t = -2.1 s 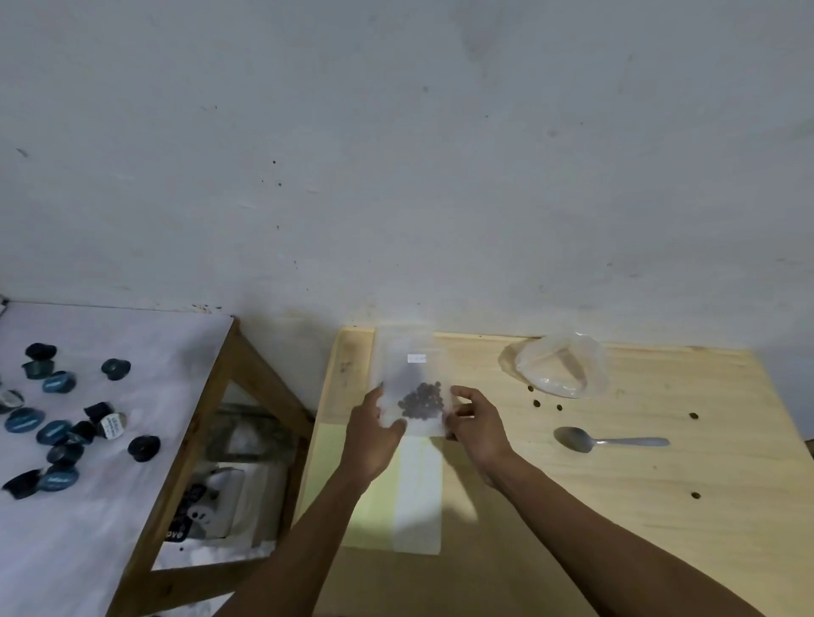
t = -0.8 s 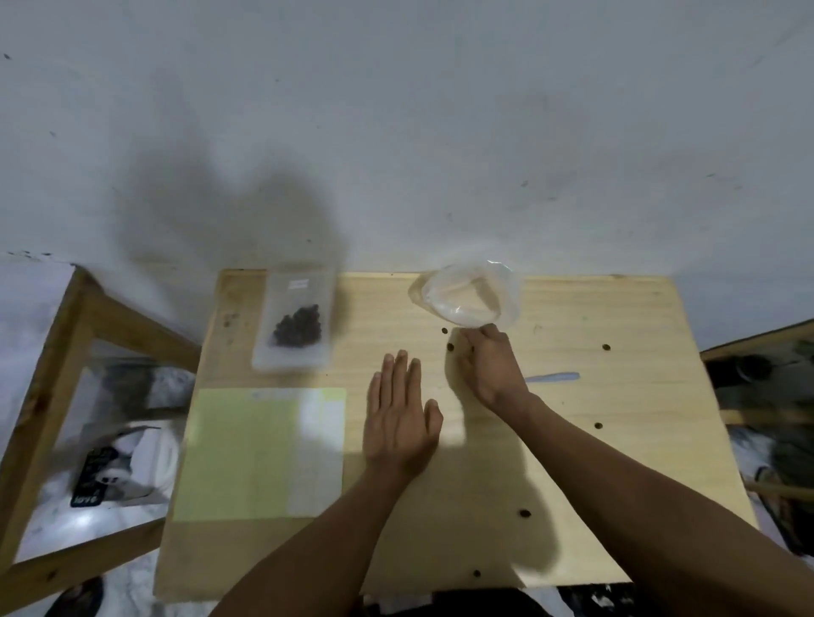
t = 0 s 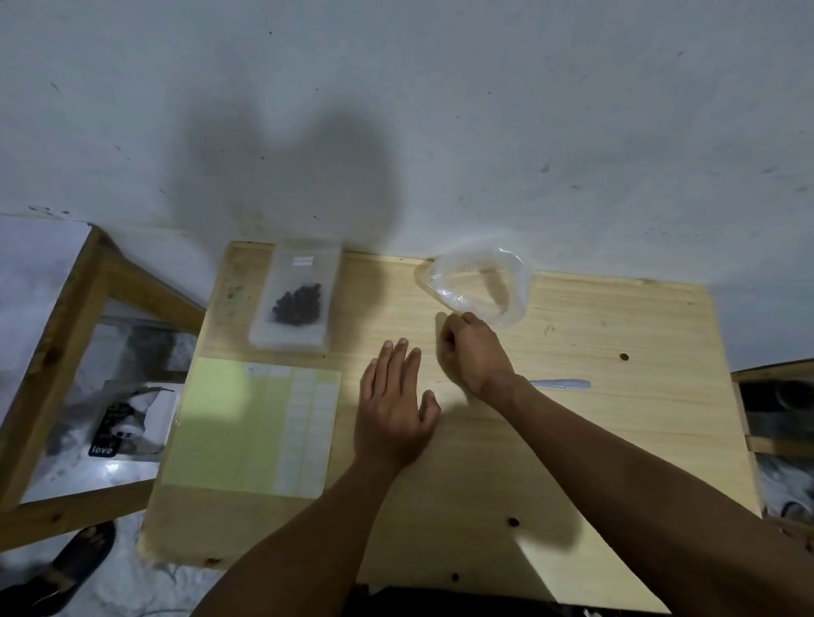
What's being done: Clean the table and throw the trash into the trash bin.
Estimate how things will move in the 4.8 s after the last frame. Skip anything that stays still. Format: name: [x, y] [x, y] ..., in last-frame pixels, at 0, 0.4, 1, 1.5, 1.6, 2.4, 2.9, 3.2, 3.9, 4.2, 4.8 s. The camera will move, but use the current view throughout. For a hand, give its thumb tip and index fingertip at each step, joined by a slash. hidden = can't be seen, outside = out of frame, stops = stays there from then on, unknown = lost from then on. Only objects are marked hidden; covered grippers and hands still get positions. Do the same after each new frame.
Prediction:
left hand: [423, 393]/[412, 354] [425, 394]/[413, 353] [424, 394]/[413, 354] [424, 394]/[412, 354] [426, 393]/[412, 353] [402, 465]/[406, 409] [401, 469]/[404, 408] [402, 460]/[404, 408] [402, 461]/[403, 409] [405, 458]/[408, 409] [445, 438]/[421, 388]
right hand: [449, 337]/[447, 342] [465, 339]/[457, 324] [442, 343]/[441, 342] [457, 369]/[456, 369] [469, 392]/[469, 392] [513, 525]/[515, 516] [492, 566]/[483, 563] [464, 589]/[464, 583] [464, 586]/[457, 584] [497, 555]/[499, 561] [623, 453]/[616, 442]

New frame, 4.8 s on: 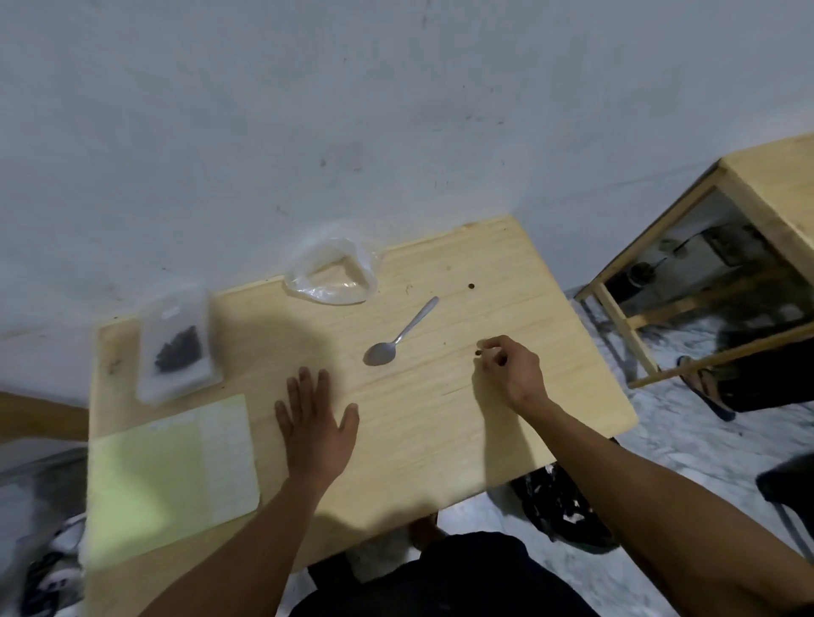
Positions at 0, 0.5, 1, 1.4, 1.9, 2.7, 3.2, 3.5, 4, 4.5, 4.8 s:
left hand: [351, 406]/[321, 377] [351, 409]/[321, 379] [350, 411]/[320, 377] [351, 408]/[319, 373] [428, 433]/[427, 401] [508, 422]/[497, 372] [507, 421]/[498, 370] [501, 424]/[496, 375] [431, 432]/[425, 386] [399, 435]/[369, 383] [399, 437]/[368, 383]
right hand: [487, 353]/[481, 349] [485, 342]/[485, 344] [482, 284]/[472, 278] [478, 284]/[471, 292] [521, 346]/[513, 347] [650, 512]/[649, 501] [666, 486]/[661, 480] [668, 442]/[674, 433] [496, 329]/[501, 305] [361, 269]/[377, 249] [372, 262]/[375, 254]

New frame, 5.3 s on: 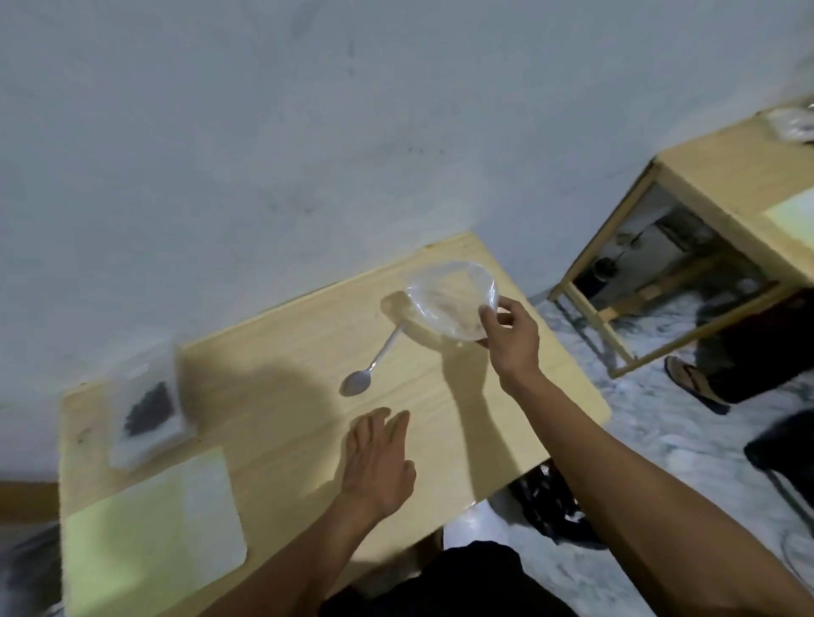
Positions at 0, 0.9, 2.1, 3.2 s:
empty clear plastic bag: [453, 300] [632, 475] hidden hidden
metal spoon: [376, 359] [376, 359] [377, 363] [395, 304]
left hand: [410, 459]/[404, 407] [523, 430]/[515, 385] [392, 462]/[390, 423] [325, 397]/[286, 374]
right hand: [485, 306]/[486, 302] [656, 495]/[646, 507] [386, 366]/[368, 356] [396, 296]/[393, 302]

